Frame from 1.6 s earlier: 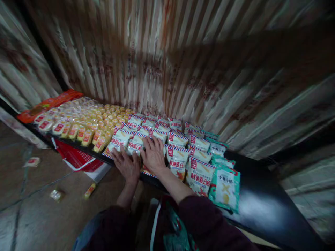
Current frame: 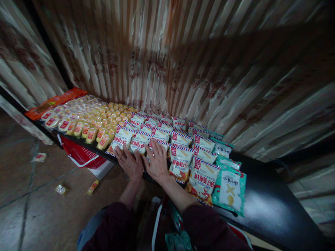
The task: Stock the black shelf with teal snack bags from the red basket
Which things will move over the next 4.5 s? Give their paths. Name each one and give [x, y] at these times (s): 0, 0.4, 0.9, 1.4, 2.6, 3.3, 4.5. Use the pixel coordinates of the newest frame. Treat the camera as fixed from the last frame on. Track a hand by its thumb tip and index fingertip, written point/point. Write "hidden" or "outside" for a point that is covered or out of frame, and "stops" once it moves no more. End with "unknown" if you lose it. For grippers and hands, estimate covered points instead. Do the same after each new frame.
left hand: [136, 151]/[124, 144] [135, 151]/[124, 144] [139, 147]/[128, 138] [139, 147]/[130, 138] [141, 145]/[131, 136] [141, 144]/[132, 135] [161, 156]/[157, 142]
right hand: [144, 157]/[145, 145] [148, 154]/[149, 142] [145, 142]/[145, 134] [139, 139]/[138, 132] [136, 123]/[140, 126] [143, 121]/[147, 121] unknown

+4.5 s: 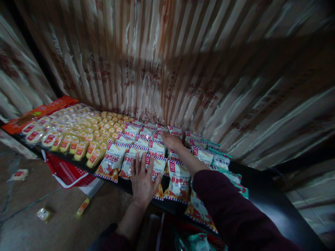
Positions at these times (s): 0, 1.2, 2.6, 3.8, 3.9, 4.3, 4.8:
left hand: [158, 173]/[154, 157] [179, 193]/[179, 174] [175, 189]/[177, 175] [198, 221]/[208, 206] [199, 225]/[211, 210] [198, 222]/[210, 210] [198, 215]/[209, 204]

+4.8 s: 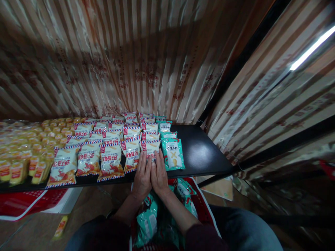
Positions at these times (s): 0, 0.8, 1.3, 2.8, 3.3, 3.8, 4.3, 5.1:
left hand: [150, 169]/[151, 157] [151, 170]/[153, 159] [152, 171]/[153, 159] [156, 173]/[156, 161] [156, 174]/[156, 161] [164, 182]/[168, 170] [176, 182]/[183, 168] [176, 175]/[179, 163]
right hand: [154, 164]/[156, 152] [153, 162]/[157, 150] [153, 164]/[156, 151] [158, 172]/[160, 158] [160, 176]/[161, 162] [164, 183]/[164, 168] [185, 169]/[185, 157] [180, 147]/[176, 140]

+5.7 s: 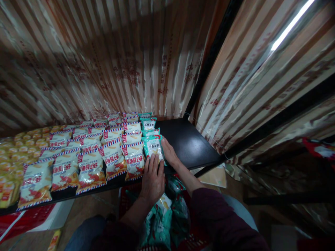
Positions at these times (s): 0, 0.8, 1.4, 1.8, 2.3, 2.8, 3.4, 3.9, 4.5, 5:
teal snack bag: hidden hidden hidden hidden [164, 227] [161, 230] [159, 232] [159, 228] [160, 230] [161, 232]
left hand: [163, 174]/[164, 160] [162, 174]/[164, 160] [171, 196]/[177, 183] [165, 228]/[165, 211] [160, 242]/[156, 222] unknown
right hand: [163, 139]/[159, 135] [164, 135]/[159, 132] [192, 170]/[182, 165] [168, 210]/[163, 208] [183, 214]/[178, 203] [168, 236]/[164, 232] [170, 223]/[164, 218] [170, 230]/[166, 224] [173, 223]/[169, 220] [175, 223]/[170, 222]

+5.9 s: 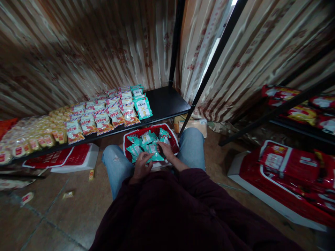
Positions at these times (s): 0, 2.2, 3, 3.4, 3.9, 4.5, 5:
teal snack bag: [152, 150] [150, 153] [154, 144] [154, 143] [152, 146] [147, 149] [146, 150]
left hand: [150, 161]/[154, 154] [144, 151]/[144, 151] [154, 145]/[152, 144] [156, 146]/[152, 143] [155, 147]/[154, 147] [148, 150]/[147, 146] [144, 150]/[146, 146]

